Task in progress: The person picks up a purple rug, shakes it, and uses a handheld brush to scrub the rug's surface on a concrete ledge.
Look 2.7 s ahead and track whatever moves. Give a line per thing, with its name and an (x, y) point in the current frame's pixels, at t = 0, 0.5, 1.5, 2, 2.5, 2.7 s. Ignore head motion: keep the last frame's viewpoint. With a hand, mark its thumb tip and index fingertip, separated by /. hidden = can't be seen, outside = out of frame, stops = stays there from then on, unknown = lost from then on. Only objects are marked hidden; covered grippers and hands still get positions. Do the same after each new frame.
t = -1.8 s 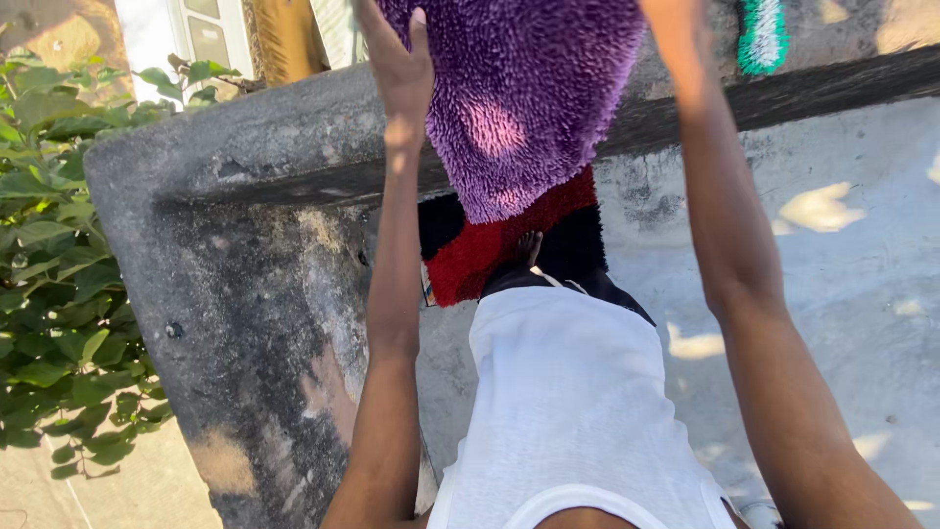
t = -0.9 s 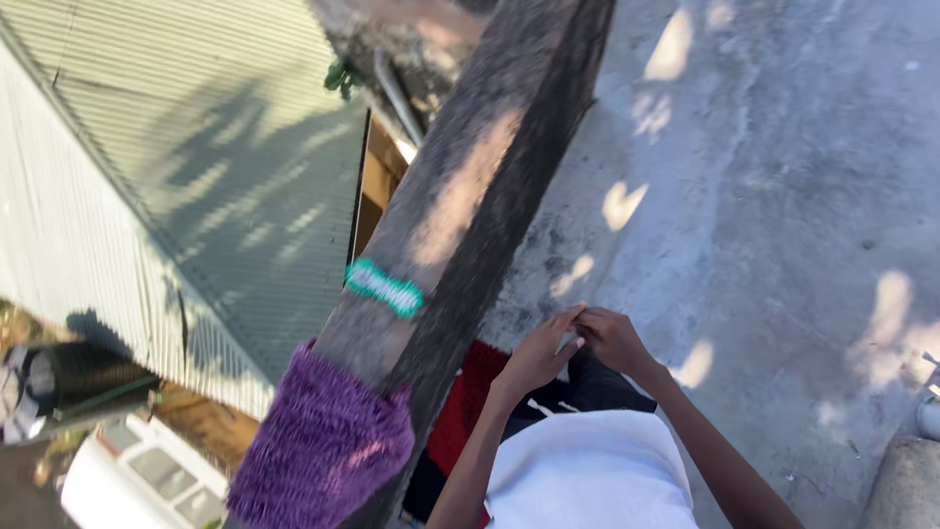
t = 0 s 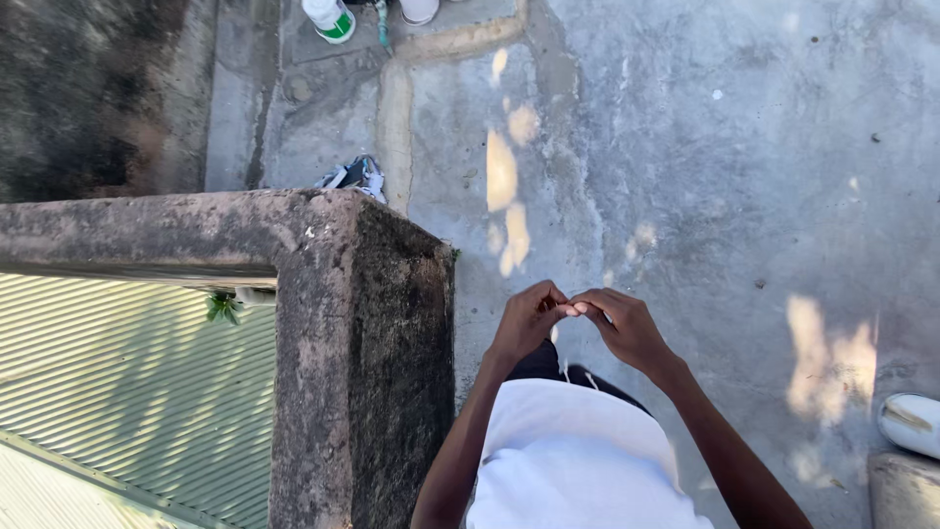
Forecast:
left hand: (578, 313)/(569, 309) outside outside outside outside outside
right hand: (584, 315)/(578, 310) outside outside outside outside outside

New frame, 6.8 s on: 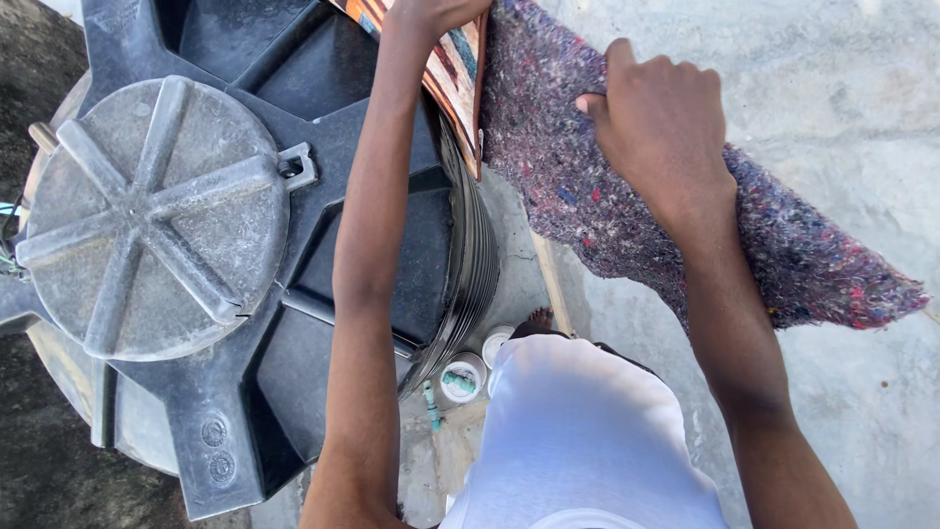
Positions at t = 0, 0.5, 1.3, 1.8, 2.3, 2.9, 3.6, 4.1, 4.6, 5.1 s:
speckled grey-purple felt mat: (661, 198) (644, 203) (692, 163) (682, 201) (738, 192) (654, 129) hidden hidden hidden hidden
right hand: (582, 102)/(627, 88) (686, 236)/(760, 255) (730, 266)/(732, 252) (612, 264)/(605, 247) (557, 326)/(545, 315) (804, 380)/(807, 373) outside outside outside outside

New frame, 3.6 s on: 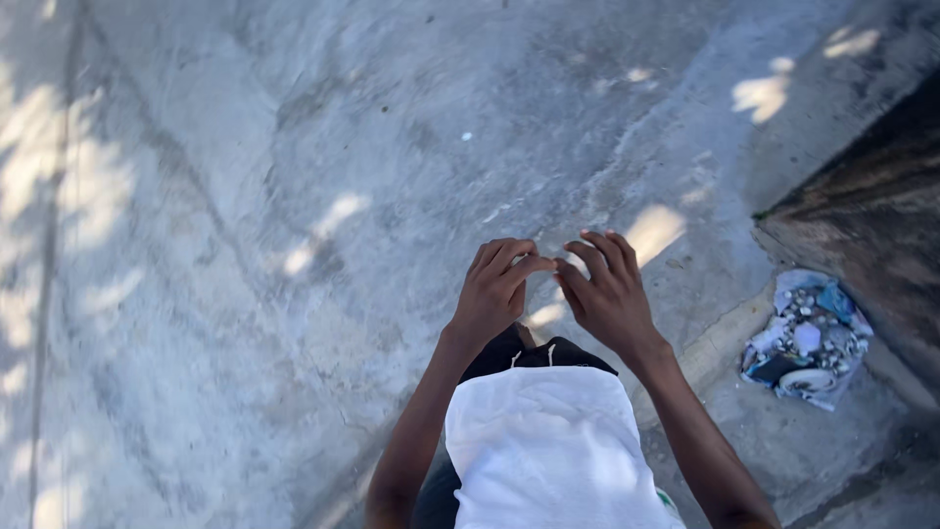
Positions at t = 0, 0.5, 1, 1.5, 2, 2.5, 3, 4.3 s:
left hand: (520, 273)/(544, 261) (741, 52)/(734, 69) outside outside outside outside outside outside
right hand: (558, 277)/(558, 259) (809, 100)/(809, 106) outside outside outside outside outside outside

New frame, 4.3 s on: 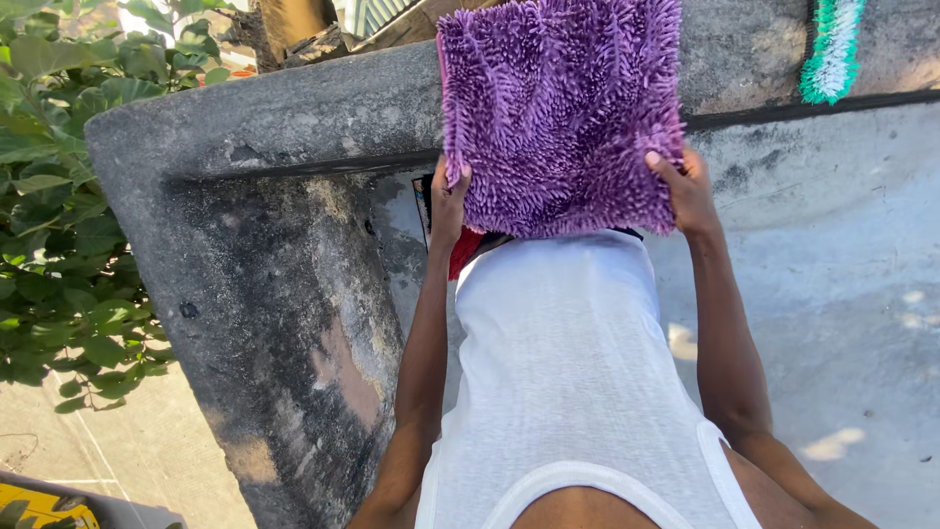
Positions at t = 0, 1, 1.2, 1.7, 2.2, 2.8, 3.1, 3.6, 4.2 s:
purple shaggy rug: (561, 115) (531, 100) (534, 112) (529, 82) (529, 86) (528, 88) (531, 87) (528, 83) (528, 76)
left hand: (468, 167)/(462, 146) (431, 159)/(432, 159) (424, 182)/(430, 176) (462, 126)/(459, 111) (466, 105)/(459, 109) (405, 86)/(394, 77) (421, 88)/(410, 86) (405, 89)/(400, 93) (468, 93)/(460, 62)
right hand: (648, 157)/(645, 147) (635, 137)/(631, 139) (643, 156)/(647, 165) (589, 128)/(598, 126) (568, 88)/(570, 88) (569, 65)/(567, 61) (626, 53)/(639, 44) (644, 44)/(647, 43) (547, 71)/(544, 66)

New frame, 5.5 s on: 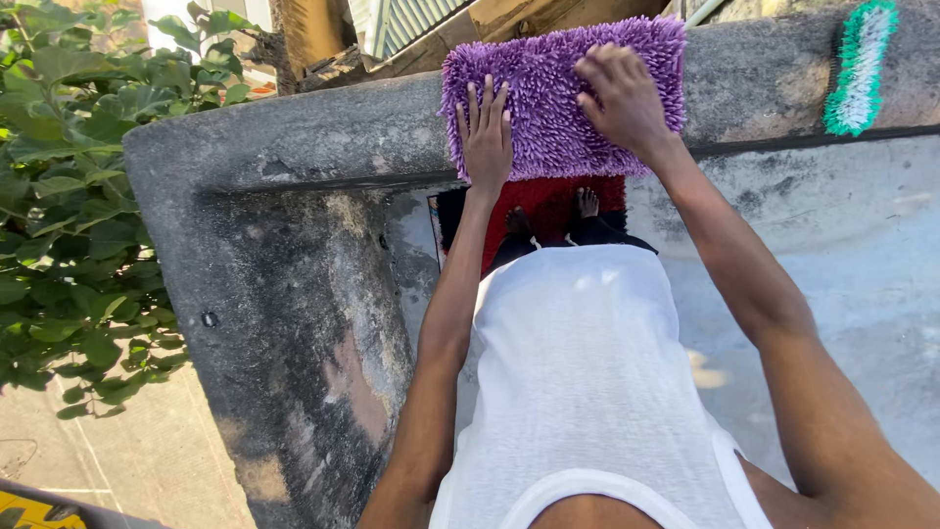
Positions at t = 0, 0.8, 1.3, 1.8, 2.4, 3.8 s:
purple shaggy rug: (561, 100) (561, 100) (561, 100) (564, 115) (558, 137) (559, 117)
left hand: (510, 116)/(506, 83) (534, 132)/(514, 95) (502, 171)/(464, 153) (482, 174)/(476, 178) (486, 220)/(474, 214) (472, 180)/(469, 177)
right hand: (575, 110)/(571, 82) (577, 133)/(575, 97) (646, 165)/(672, 150) (682, 175)/(682, 183) (661, 221)/(666, 218) (657, 163)/(661, 162)

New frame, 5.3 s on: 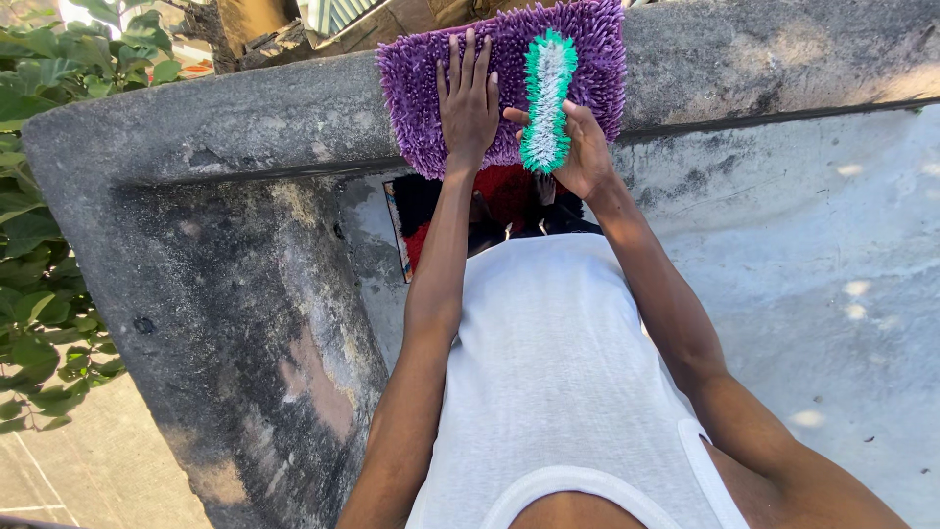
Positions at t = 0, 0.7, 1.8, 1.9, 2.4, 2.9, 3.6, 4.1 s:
purple shaggy rug: (502, 88) (507, 82) (517, 81) (510, 76) (515, 73) (515, 68) (456, 80) (475, 68)
green and white scrub brush: (548, 103) (588, 49) outside (567, 77) outside outside (499, 33) (446, 42)
left hand: (493, 75)/(486, 39) (489, 72)/(488, 38) (491, 71)/(491, 36) (490, 71)/(490, 36) (489, 68)/(490, 35) (428, 60)/(412, 26) (392, 72)/(382, 34) (394, 64)/(386, 27)
right hand: (564, 106)/(537, 97) (622, 62)/(615, 32) (642, 2)/outside (596, 42)/(581, 18) outside unknown

